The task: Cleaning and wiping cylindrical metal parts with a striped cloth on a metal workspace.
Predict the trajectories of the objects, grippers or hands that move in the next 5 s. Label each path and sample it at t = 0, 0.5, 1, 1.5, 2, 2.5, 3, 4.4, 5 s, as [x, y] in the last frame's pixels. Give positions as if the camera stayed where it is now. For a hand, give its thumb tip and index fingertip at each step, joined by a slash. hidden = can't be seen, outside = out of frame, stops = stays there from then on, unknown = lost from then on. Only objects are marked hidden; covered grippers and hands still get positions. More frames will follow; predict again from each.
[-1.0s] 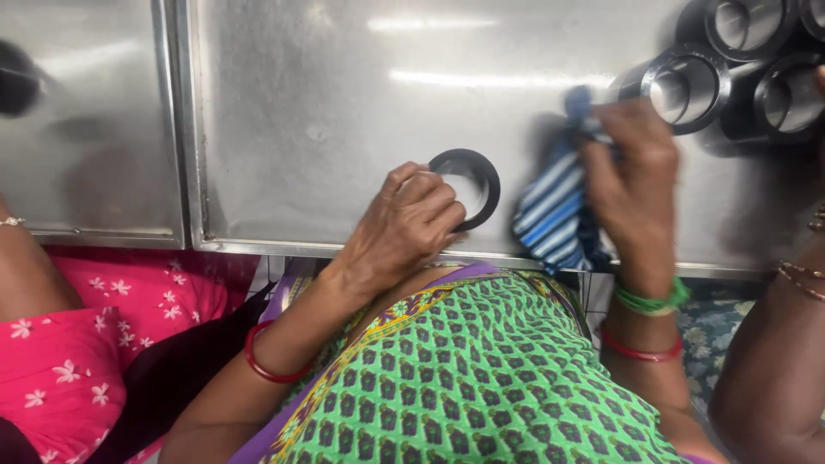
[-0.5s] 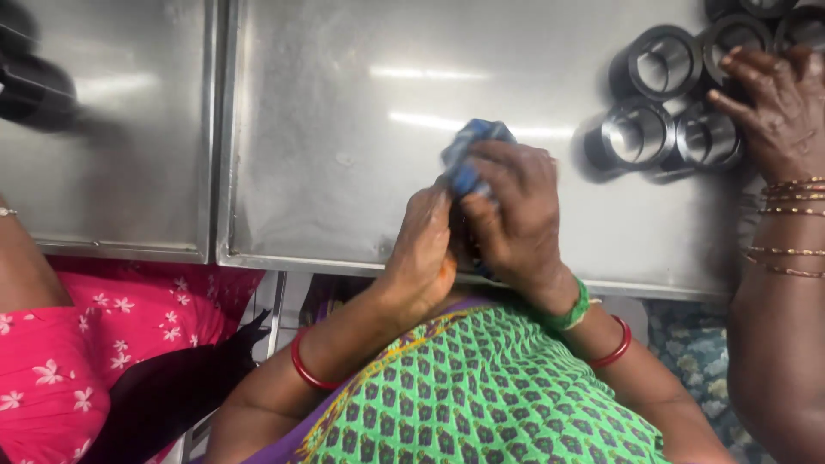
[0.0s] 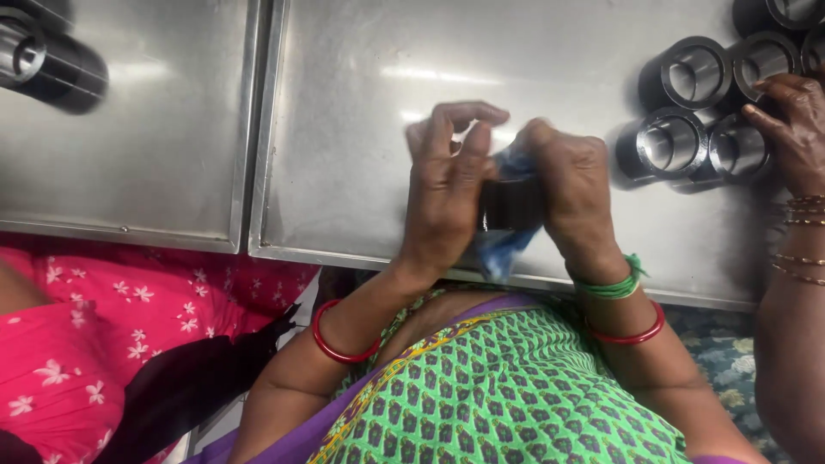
blue striped cloth: [509, 206] [527, 205] [705, 199] [681, 184] [532, 187] [719, 85] [648, 119] [446, 144] [500, 173]
black metal cylinder: [511, 204] [514, 163] [195, 115] [191, 50] [164, 64] stops
black metal cylinder: [665, 143] [665, 143] [665, 143] [668, 131] [492, 181] hidden hidden [434, 206] [434, 206]
black metal cylinder: [688, 75] [688, 75] [688, 75] [707, 56] [504, 108] [450, 100] [459, 94] [415, 106] [415, 106]
black metal cylinder: [732, 148] [732, 148] [732, 148] [644, 152] [569, 156] [506, 159] [523, 148] hidden hidden
black metal cylinder: [761, 68] [761, 68] [761, 68] [761, 68] [761, 68] [710, 44] [623, 97] [551, 120] [551, 120]
black metal cylinder: [777, 9] [777, 9] [777, 9] [777, 9] [777, 9] outside [663, 12] [487, 76] [487, 76]
black metal cylinder: hidden hidden hidden hidden [790, 99] [755, 123] [718, 148] [626, 122] [626, 122]
left hand: [478, 133]/[503, 130] [472, 123]/[501, 140] [224, 121]/[205, 151] [219, 54]/[214, 59] [406, 146]/[378, 92] [522, 197]/[515, 142] [526, 194]/[498, 166] [338, 109]/[345, 108] [358, 110]/[364, 113]
right hand: [542, 129]/[509, 176] [607, 127]/[610, 126] [763, 96]/[773, 60] [781, 110]/[777, 83] outside [730, 7]/outside [639, 47]/[681, 32] [461, 181]/[442, 137] [518, 210]/[493, 165]

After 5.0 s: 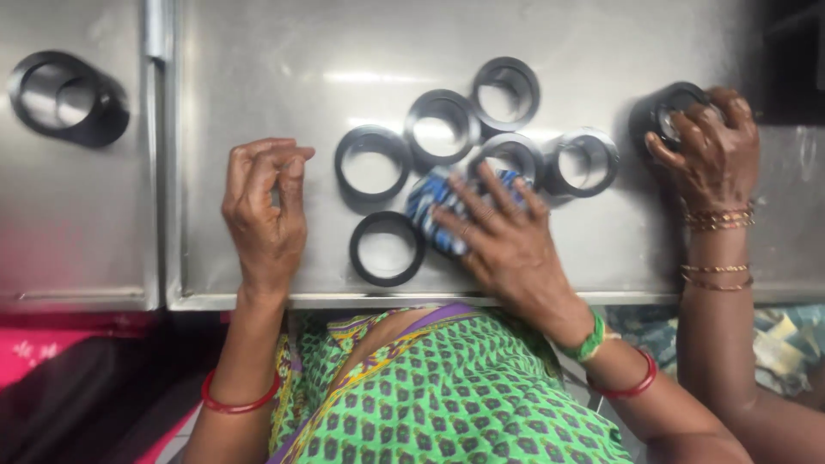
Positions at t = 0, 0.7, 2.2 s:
blue striped cloth: [454, 206] [460, 254] [520, 149]
black metal cylinder: [387, 247] [382, 236] [315, 200]
left hand: [297, 156]/[304, 155] [450, 245]/[437, 165] [351, 225]/[332, 235]
right hand: [474, 242]/[447, 199] [484, 255]/[456, 229] [537, 211]/[542, 181]

